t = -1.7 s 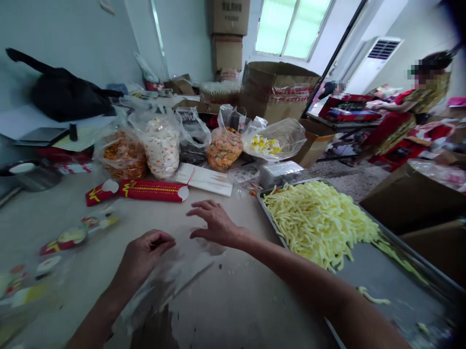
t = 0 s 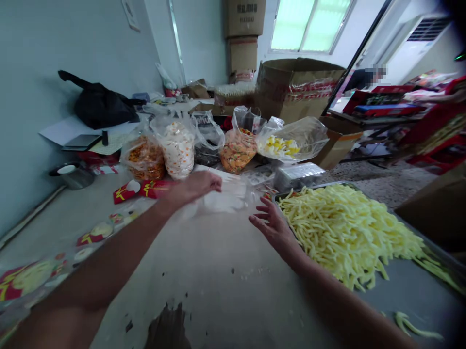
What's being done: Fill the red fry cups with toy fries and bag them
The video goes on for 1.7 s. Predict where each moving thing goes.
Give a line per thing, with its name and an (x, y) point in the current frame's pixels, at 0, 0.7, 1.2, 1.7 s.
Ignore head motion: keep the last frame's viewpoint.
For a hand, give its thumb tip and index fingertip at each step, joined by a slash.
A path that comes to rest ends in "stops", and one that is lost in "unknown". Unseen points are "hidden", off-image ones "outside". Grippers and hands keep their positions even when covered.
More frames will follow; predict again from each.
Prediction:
left hand: (219, 189)/(217, 192) (226, 192)/(228, 187) outside outside

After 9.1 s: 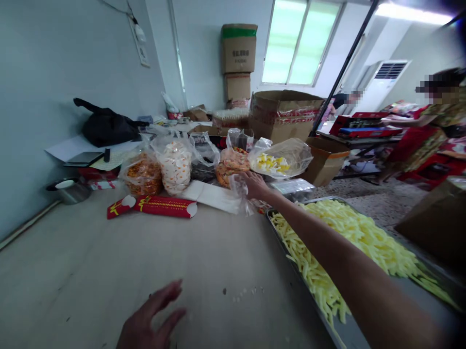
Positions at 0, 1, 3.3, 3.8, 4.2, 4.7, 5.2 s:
thin stack of clear plastic trays: (242, 192) outside outside outside outside outside (153, 338)
right hand: (249, 197)/(239, 175) outside outside/(46, 340) outside outside/(75, 320) outside (125, 328)/(162, 289)

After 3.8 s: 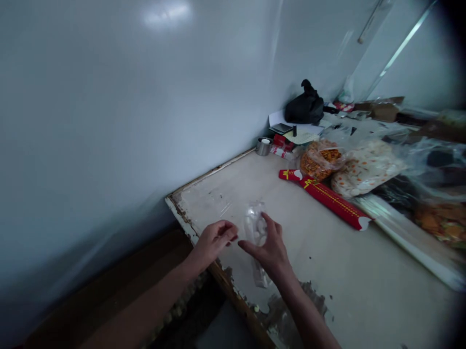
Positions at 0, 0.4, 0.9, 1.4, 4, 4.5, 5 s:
thin stack of clear plastic trays: (257, 242) (288, 254) (278, 254) (336, 290) hidden hidden hidden
right hand: (241, 240)/(259, 215) (283, 231)/(287, 225) (264, 248)/(280, 232) (328, 264)/(341, 264) unknown

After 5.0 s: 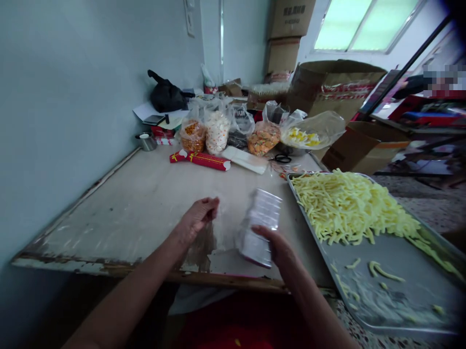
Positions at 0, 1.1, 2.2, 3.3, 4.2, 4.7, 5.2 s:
thick stack of clear plastic trays: (261, 227) (293, 235) (299, 204) (304, 212) (297, 217) (396, 255) (278, 186)
clear plastic tray: hidden hidden (255, 209) (231, 235) (238, 247) stops
clear plastic tray: hidden hidden hidden hidden hidden (278, 240) (278, 250)
left hand: (227, 200)/(217, 210) (275, 210)/(268, 207) (255, 192)/(246, 196) (247, 257)/(252, 235) (284, 195)/(268, 202) (282, 215)/(267, 208) (273, 170)/(260, 176)
right hand: (254, 226)/(254, 219) (285, 234)/(291, 220) (289, 201)/(291, 196) (287, 215)/(301, 196) (292, 216)/(298, 203) (380, 250)/(379, 235) (267, 178)/(273, 169)

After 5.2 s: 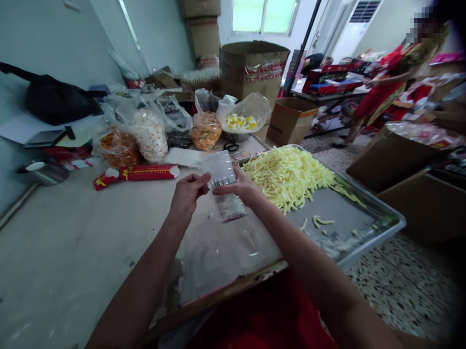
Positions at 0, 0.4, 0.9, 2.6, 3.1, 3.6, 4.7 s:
thick stack of clear plastic trays: (224, 185) (210, 168) (216, 170) (171, 185) (67, 214) (157, 197) (166, 186)
clear plastic tray: (246, 244) (246, 244) (248, 235) hidden hidden hidden hidden
clear plastic tray: hidden (159, 183) (200, 206) hidden hidden hidden hidden
clear plastic tray: hidden hidden hidden hidden hidden outside (43, 237)
left hand: (212, 173)/(203, 181) (150, 176)/(148, 177) (229, 216)/(229, 208) (150, 206)/(150, 200) unknown
right hand: (210, 182)/(216, 168) (208, 178)/(209, 153) (260, 234)/(260, 230) (163, 199)/(155, 177) (54, 224)/(74, 202) (152, 205)/(146, 183) (110, 204)/(117, 189)

